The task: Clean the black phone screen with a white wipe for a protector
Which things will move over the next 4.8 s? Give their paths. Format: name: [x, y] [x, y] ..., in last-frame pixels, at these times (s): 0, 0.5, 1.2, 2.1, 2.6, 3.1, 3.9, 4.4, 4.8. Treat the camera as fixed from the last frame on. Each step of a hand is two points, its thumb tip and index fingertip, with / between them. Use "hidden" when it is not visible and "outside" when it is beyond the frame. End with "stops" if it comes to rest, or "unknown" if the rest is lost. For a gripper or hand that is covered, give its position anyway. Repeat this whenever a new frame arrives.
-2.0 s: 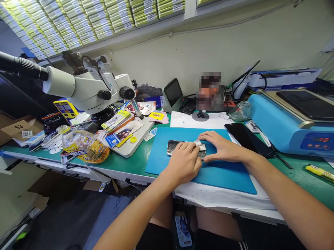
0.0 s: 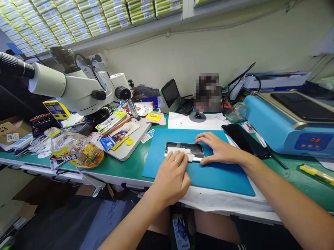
white wipe: [180, 152] [187, 142] [187, 150] [166, 146] [168, 153] [178, 148] [181, 150] [194, 148] [181, 143]
left hand: [185, 171]/[189, 158] [195, 155]/[193, 143] [197, 169]/[196, 153] [176, 160]/[174, 147] [178, 171]/[174, 154] [190, 165]/[185, 149] [188, 166]/[187, 151] [207, 161]/[203, 150] [195, 154]/[188, 144]
right hand: [199, 163]/[192, 145] [200, 163]/[191, 141] [199, 163]/[192, 145] [197, 152]/[192, 144] [197, 156]/[192, 143] [198, 151]/[192, 143] [199, 147]/[192, 142] [200, 146]/[192, 141] [200, 144]/[191, 140]

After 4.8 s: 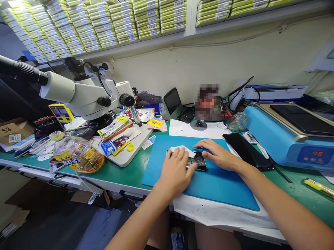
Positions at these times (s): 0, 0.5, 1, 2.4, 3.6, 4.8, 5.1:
white wipe: [182, 151] [173, 154] [194, 163] [168, 158] [174, 159] [177, 150] [176, 162]
left hand: [196, 163]/[189, 152] [183, 169]/[181, 156] [211, 185]/[201, 164] [184, 176]/[175, 159] [194, 179]/[180, 159] [196, 170]/[184, 154] [197, 187]/[182, 164]
right hand: [201, 153]/[191, 149] [201, 153]/[192, 149] [202, 153]/[193, 150] [199, 172]/[192, 152] stops

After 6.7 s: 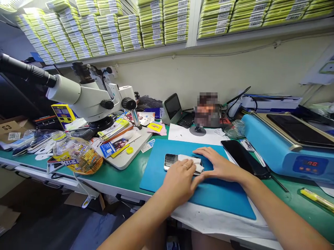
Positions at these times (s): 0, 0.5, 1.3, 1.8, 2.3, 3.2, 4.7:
white wipe: [191, 162] [161, 161] [159, 163] stops
left hand: [203, 175]/[198, 171] [162, 162]/[158, 165] [165, 164]/[163, 159] [168, 169]/[163, 163] [167, 168]/[165, 162] [167, 167]/[166, 158] [160, 166]/[163, 162]
right hand: [197, 174]/[190, 153] [185, 164]/[183, 155] [162, 156]/[163, 158] [161, 155]/[164, 158] [157, 156]/[165, 158] [158, 154]/[165, 156] [194, 147]/[191, 147]

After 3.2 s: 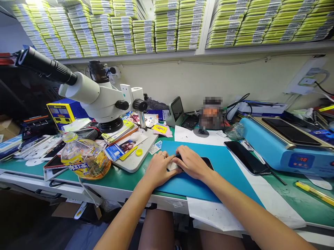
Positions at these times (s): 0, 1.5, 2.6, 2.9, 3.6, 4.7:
white wipe: [172, 166] [172, 166] [183, 163] [191, 161] [199, 164] [188, 161]
black phone with silver edge: [195, 164] [201, 166] stops
left hand: [180, 169]/[177, 160] [173, 167]/[174, 164] [184, 167]/[185, 161] [198, 171]/[192, 159] [219, 183]/[201, 163] [198, 172]/[189, 158]
right hand: [172, 156]/[177, 158] [205, 149]/[201, 149] [207, 151]/[202, 154] [206, 151]/[203, 155] [206, 158]/[203, 160] [204, 166]/[203, 160]

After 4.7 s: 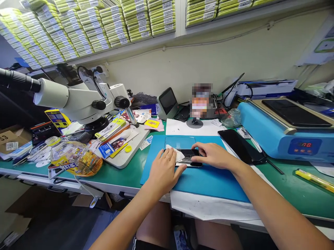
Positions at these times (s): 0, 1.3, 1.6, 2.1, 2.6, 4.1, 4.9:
white wipe: [175, 153] [193, 158] [178, 161] [190, 156] [184, 155] [166, 163] [167, 158]
left hand: [184, 164]/[176, 151] [215, 180]/[197, 155] [192, 178]/[181, 158] [207, 173]/[194, 154] [200, 172]/[188, 154] [166, 164]/[167, 163] [168, 157]/[168, 152]
right hand: [190, 158]/[192, 152] [195, 122]/[201, 126] [203, 108]/[206, 111] [195, 169]/[192, 149] [197, 167]/[193, 152] [200, 168]/[195, 155] [174, 156]/[174, 153]

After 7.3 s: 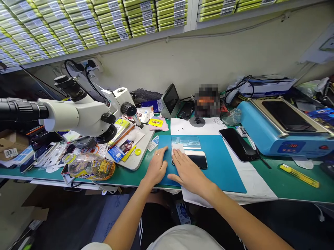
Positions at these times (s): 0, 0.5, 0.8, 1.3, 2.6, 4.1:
white wipe: [178, 149] [180, 152] [182, 156] [193, 155] [177, 151] [177, 150]
left hand: [163, 160]/[168, 147] [165, 161]/[171, 151] [169, 166]/[172, 151] [172, 167]/[173, 150] [166, 164]/[172, 150] [168, 161]/[172, 151]
right hand: [168, 176]/[171, 153] [171, 178]/[174, 157] [172, 180]/[174, 159] [183, 179]/[184, 155] [169, 177]/[169, 156] [172, 171]/[169, 154]

